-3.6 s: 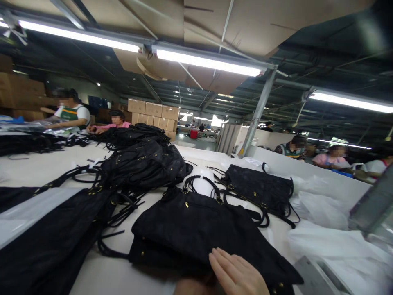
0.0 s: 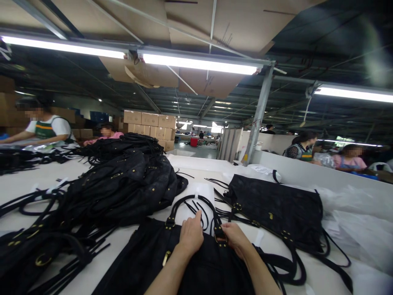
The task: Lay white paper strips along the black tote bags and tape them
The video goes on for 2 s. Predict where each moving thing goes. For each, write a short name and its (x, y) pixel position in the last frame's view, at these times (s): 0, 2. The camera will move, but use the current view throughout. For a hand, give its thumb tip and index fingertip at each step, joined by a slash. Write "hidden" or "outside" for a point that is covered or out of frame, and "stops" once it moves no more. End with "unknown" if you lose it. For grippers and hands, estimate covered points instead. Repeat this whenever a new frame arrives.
left hand: (199, 228)/(200, 212) (191, 222)/(192, 219)

